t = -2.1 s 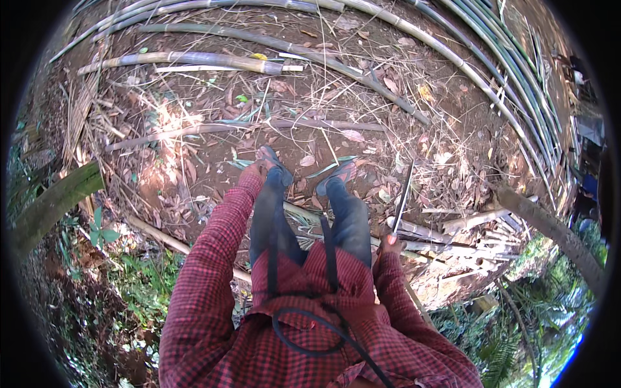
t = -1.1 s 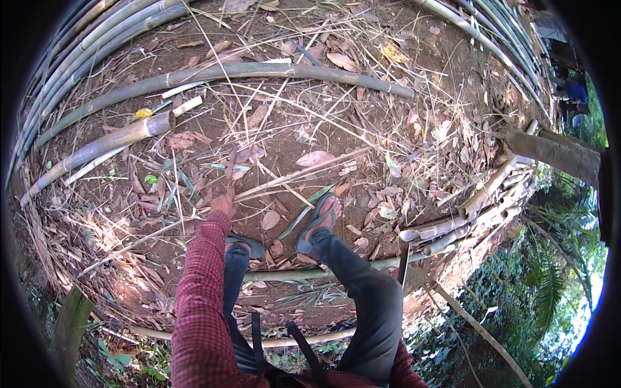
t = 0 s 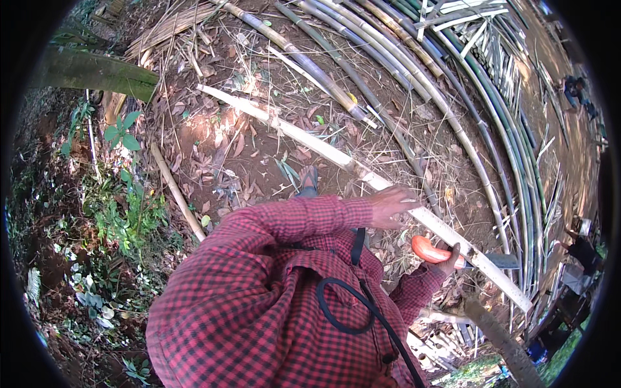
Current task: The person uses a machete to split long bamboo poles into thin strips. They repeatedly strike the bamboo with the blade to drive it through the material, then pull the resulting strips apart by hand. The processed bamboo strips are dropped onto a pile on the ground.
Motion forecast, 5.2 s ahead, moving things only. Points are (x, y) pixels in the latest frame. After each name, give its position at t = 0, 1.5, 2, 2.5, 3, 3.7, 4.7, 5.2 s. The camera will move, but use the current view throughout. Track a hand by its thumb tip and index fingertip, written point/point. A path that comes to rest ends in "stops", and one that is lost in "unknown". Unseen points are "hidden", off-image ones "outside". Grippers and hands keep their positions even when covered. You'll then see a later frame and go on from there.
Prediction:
machete with orange handle: (475, 260) (429, 281) (445, 293) (438, 298) (458, 277) (454, 209) (440, 147) (412, 116)
long split bamboo strip: (378, 182) (473, 172) (500, 167) (521, 162) (519, 112) (479, 62) (447, 37) (424, 27)
left hand: (402, 221)/(418, 201) (472, 128)/(462, 121) (503, 205)/(500, 197) (562, 170)/(553, 132) (575, 114)/(567, 96) (502, 50)/(501, 49) (466, 67)/(463, 64) (441, 61)/(440, 60)
right hand: (459, 245)/(455, 240) (414, 272)/(409, 276) (428, 294)/(424, 295) (418, 300)/(418, 299) (439, 283)/(439, 281) (449, 210)/(438, 209) (428, 152)/(413, 155) (399, 119)/(386, 125)

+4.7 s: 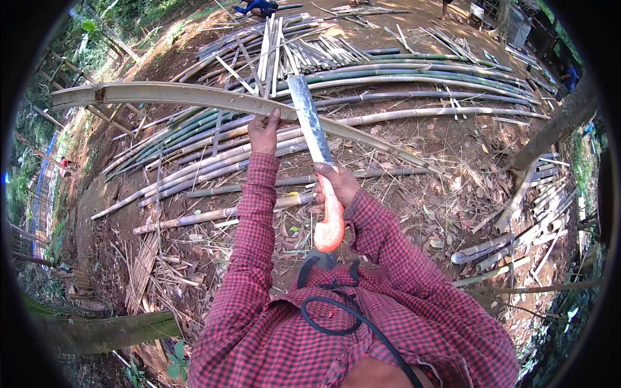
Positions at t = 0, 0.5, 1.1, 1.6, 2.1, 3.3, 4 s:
machete with orange handle: (319, 155) (288, 167) (223, 160) (153, 171) (221, 159) (188, 107) (200, 133)
long split bamboo strip: (262, 106) (245, 120) (236, 114) (216, 116) (243, 124) (233, 127) (195, 173)
left hand: (277, 110)/(278, 109) (269, 125)/(271, 124) (276, 131)/(277, 134) (268, 132)/(269, 135) (287, 157)/(287, 155) (269, 164)/(263, 147) (127, 178)/(131, 173)
right hand: (317, 166)/(319, 176) (284, 176)/(288, 186) (216, 171)/(227, 179) (147, 180)/(160, 188) (216, 169)/(229, 175) (184, 138)/(200, 117) (206, 158)/(214, 142)

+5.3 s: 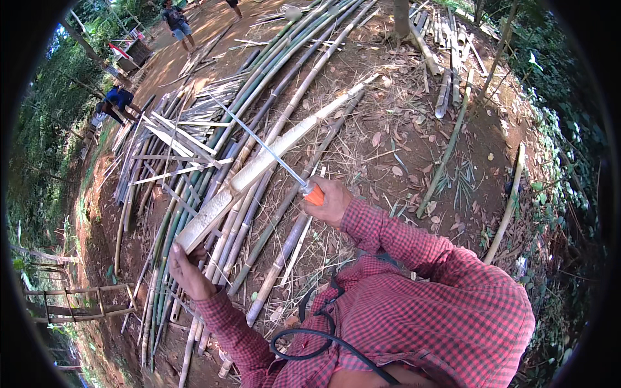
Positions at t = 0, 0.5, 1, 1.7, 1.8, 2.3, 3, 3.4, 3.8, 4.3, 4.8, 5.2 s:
machete with orange handle: (274, 155) (204, 237) (207, 239) (283, 198) (277, 202) (258, 189) (336, 127) (342, 89) (335, 71) (308, 53) (294, 49) (300, 46)
long split bamboo strip: (279, 147) (238, 194) (247, 195) (246, 194) (249, 194) (267, 172) (354, 94) (357, 62) (344, 44) (308, 27) (303, 22) (305, 20)
left hand: (173, 246)/(185, 239) (184, 240)/(193, 229) (195, 246)/(195, 233) (189, 228)/(200, 221) (195, 234)/(207, 227) (210, 220)/(219, 212) (308, 139)/(313, 141) (315, 96)/(318, 100) (305, 74)/(311, 78) (273, 51)/(278, 55) (259, 44)/(267, 44) (260, 41)/(259, 43)
right hand: (305, 208)/(306, 181) (274, 266)/(265, 242) (283, 266)/(274, 240) (329, 235)/(329, 206) (326, 243)/(328, 214) (315, 223)/(314, 200) (363, 161)/(367, 146) (373, 120)/(375, 109) (360, 100)/(366, 89) (332, 75)/(340, 67) (319, 69)/(325, 57) (328, 65)/(333, 56)

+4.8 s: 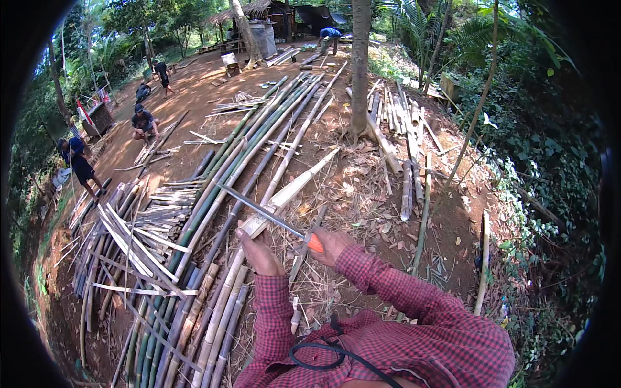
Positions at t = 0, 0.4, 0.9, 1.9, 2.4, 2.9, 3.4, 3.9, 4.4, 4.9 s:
machete with orange handle: (277, 220) (280, 207) (267, 198) (291, 198) (272, 204) (303, 193) (294, 189) (323, 176) (311, 176) (300, 162)
long split bamboo strip: (290, 190) (292, 183) (288, 173) (278, 178) (280, 186) (291, 184) (311, 169) (329, 158) (323, 152) (296, 142)
left hand: (237, 231)/(244, 218) (237, 224)/(232, 214) (234, 196)/(211, 194) (223, 201)/(203, 205) (235, 216)/(218, 209) (242, 210)/(230, 204) (237, 214)/(238, 197) (259, 212)/(255, 181) (269, 191)/(258, 158) (217, 166)/(215, 142)
right hand: (310, 252)/(315, 231) (317, 237)/(320, 220) (310, 226)/(314, 210) (330, 224)/(330, 209) (313, 227)/(313, 215) (330, 212)/(329, 200) (333, 203)/(329, 193) (361, 187)/(355, 176) (354, 186)/(346, 175) (332, 173)/(329, 164)

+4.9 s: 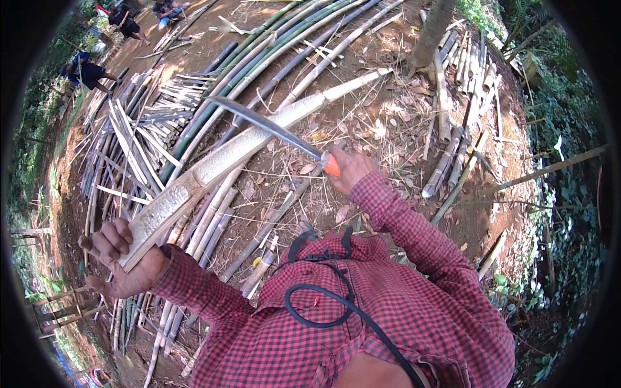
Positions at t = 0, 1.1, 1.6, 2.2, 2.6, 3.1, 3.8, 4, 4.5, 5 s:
machete with orange handle: (286, 137) (291, 103) (324, 98) (350, 91) (371, 100) (319, 133) (329, 132) (291, 159) (280, 177) (269, 191)
long split bamboo strip: (257, 137) (202, 123) (260, 116) (295, 94) (289, 115) (278, 125) (276, 135) (267, 141) (266, 159) (214, 203)
left hand: (92, 288)/(80, 236) (73, 237)/(77, 205) (73, 242)/(79, 214) (64, 250)/(68, 222) (91, 264)/(84, 246) (102, 260)/(94, 248) (127, 256)/(119, 251) (134, 247)/(127, 244) (159, 245)/(157, 235) (156, 268)/(144, 239)
right hand: (332, 170)/(333, 152) (324, 140)/(329, 122) (347, 134)/(353, 122) (376, 123)/(377, 109) (373, 112)/(376, 112) (341, 152)/(337, 145) (332, 154)/(333, 152) (307, 181)/(307, 175) (280, 203)/(285, 197) (277, 228)/(278, 209)

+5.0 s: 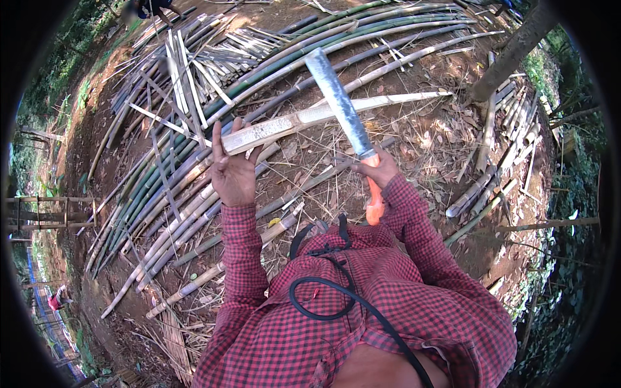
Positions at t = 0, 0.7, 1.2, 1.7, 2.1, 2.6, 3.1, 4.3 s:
machete with orange handle: (356, 134) (474, 129) (505, 117) (520, 124) (502, 88) (452, 53) (429, 21) (431, 94)
long split bamboo strip: (325, 112) (442, 28) (517, 42) (545, 75) (542, 76) (476, 16) (425, 11) (343, 71)
left hand: (224, 155)/(219, 123) outside unknown
right hand: (353, 168)/(356, 154) (448, 184)/(463, 162) (485, 179)/(506, 167) (501, 180)/(519, 168) (495, 131)/(503, 123) (450, 89)/(454, 82) (445, 67)/(448, 57) (445, 117)/(445, 114)

